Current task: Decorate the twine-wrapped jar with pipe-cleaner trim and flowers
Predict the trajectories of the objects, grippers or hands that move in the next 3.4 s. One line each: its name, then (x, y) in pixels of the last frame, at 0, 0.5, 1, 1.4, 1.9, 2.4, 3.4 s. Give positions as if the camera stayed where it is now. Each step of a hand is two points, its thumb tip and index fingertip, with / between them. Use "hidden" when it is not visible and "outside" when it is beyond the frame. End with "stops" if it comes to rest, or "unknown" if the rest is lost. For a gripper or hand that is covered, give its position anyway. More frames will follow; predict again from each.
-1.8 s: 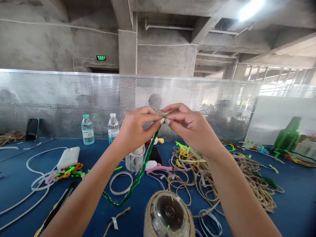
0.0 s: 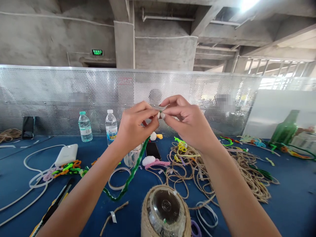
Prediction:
left hand: (158, 115)/(163, 118) (156, 115)/(159, 116) (158, 115)/(164, 118) (159, 115)/(167, 117) (157, 116)/(162, 118) (157, 115)/(161, 117) (158, 110)/(158, 114)
right hand: (163, 116)/(163, 126) (160, 115)/(159, 124) (162, 115)/(160, 123) (163, 115)/(160, 123) (162, 116)/(161, 126) (161, 115)/(161, 123) (158, 114)/(155, 119)

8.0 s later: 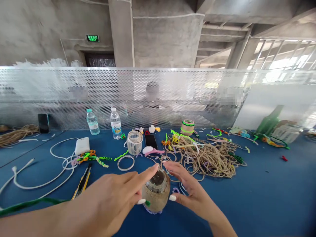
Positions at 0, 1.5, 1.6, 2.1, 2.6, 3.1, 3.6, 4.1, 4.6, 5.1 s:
dark green pipe cleaner: hidden (105, 186) (109, 184) (148, 189) (102, 173) (134, 179) (136, 177) (135, 175) (138, 178) (138, 179)
twine-wrapped glass jar: (156, 191) (159, 186) (158, 186) (154, 183) (153, 179) (151, 178) (150, 178) (152, 179) (152, 181) (154, 184)
right hand: (170, 193)/(165, 167) (162, 188)/(160, 181) (163, 188)/(160, 181) (165, 185)/(160, 176) (150, 181)/(161, 164) (155, 184)/(157, 165) (155, 184)/(163, 160) (150, 182)/(160, 163) (163, 185)/(160, 161) (155, 185)/(167, 165)

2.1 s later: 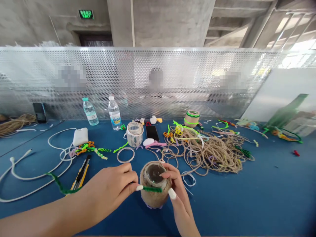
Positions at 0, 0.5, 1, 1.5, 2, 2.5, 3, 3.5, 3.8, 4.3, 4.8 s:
dark green pipe cleaner: (147, 189) (94, 172) (132, 177) (134, 176) (133, 172) (137, 177) (137, 178) (149, 191) (145, 187) (144, 190) (145, 190)
twine-wrapped glass jar: (155, 185) (153, 180) (152, 178) (150, 178) (152, 179) (153, 183) (154, 185) (149, 181) stops
left hand: (135, 182)/(134, 188) (137, 174)/(135, 182) (137, 180)/(129, 181) (138, 179)/(130, 179) (137, 176)/(133, 178) (139, 180)/(133, 183) (140, 179)/(134, 183) (140, 185)/(134, 186) (138, 179)/(133, 189) (135, 191)/(132, 197) (136, 188)/(131, 189)
right hand: (168, 187)/(162, 175) (151, 180)/(164, 161) (156, 185)/(159, 161) (155, 185)/(166, 156) (150, 181)/(161, 159) (165, 188)/(162, 158) (156, 186)/(170, 162) (158, 189)/(160, 155) (152, 186)/(161, 163) (152, 186)/(158, 165) (150, 190)/(157, 165)

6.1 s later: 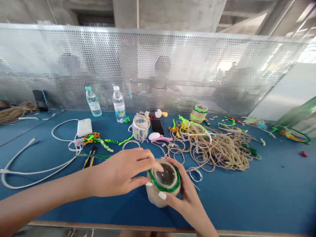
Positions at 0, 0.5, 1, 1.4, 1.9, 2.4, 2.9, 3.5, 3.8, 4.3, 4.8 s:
dark green pipe cleaner: (156, 184) (157, 185) (159, 187) (160, 187) (163, 187) (159, 187) (162, 190) (158, 187) (155, 189) (158, 193) (157, 192)
left hand: (148, 179)/(159, 173) (153, 185)/(159, 173) (155, 187)/(155, 185) (153, 184)/(155, 182) (152, 180)/(153, 183) (144, 178)/(144, 181) (151, 178)/(146, 182) (144, 168)/(138, 168) (129, 198)/(136, 183) (138, 186)/(151, 178) (139, 189)/(145, 181)
right hand: (162, 190)/(167, 160) (162, 190)/(168, 159) (162, 189)/(170, 160) (162, 187)/(171, 160) (160, 183)/(170, 163) (166, 190)/(169, 161) (165, 189)/(172, 159) (163, 189)/(168, 161) (164, 192)/(163, 161) (167, 191)/(174, 160) (162, 193)/(170, 164)

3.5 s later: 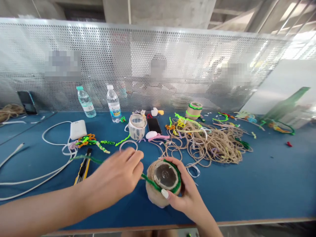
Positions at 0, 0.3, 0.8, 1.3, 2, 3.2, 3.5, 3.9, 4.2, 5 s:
dark green pipe cleaner: (158, 188) (155, 190) (158, 194) (157, 193) (152, 197) (153, 192) (154, 188) (151, 184) (151, 183) (154, 184)
left hand: (143, 169)/(137, 170) (128, 201)/(135, 185) (138, 187)/(150, 179) (139, 191)/(144, 182) (136, 184)/(149, 183) (140, 189)/(149, 181) (143, 182)/(149, 181) (144, 180)/(149, 181) (146, 180)/(149, 181) (147, 168)/(149, 170)
right hand: (163, 189)/(166, 161) (164, 192)/(162, 161) (167, 191)/(172, 159) (162, 193)/(169, 164) (163, 196)/(154, 190) (165, 186)/(172, 162) (163, 183)/(168, 161) (157, 184)/(167, 160) stops

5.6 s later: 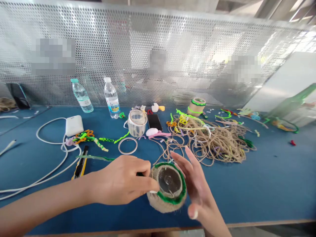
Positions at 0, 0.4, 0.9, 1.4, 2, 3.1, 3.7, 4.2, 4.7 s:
dark green pipe cleaner: (165, 199) (168, 200) (168, 195) (165, 193) (163, 190) (164, 189) (163, 188) (163, 188) (167, 192)
twine-wrapped glass jar: (166, 188) (167, 187) (169, 183) (167, 184) (166, 184) (167, 181) (166, 180) stops
left hand: (152, 182)/(157, 188) (152, 185)/(155, 189) (156, 187)/(156, 191) (154, 186)/(157, 192) (141, 183)/(148, 179) (152, 181)/(149, 182) (145, 172)/(145, 170) (144, 171)/(145, 175) (146, 184)/(152, 184)
right hand: (186, 208)/(185, 151) (164, 196)/(175, 165) (169, 193)/(173, 159) (168, 190)/(175, 162) (168, 188)/(171, 161) (167, 186)/(173, 157) (167, 188)/(172, 159) (170, 189)/(167, 154) (158, 184)/(167, 159)

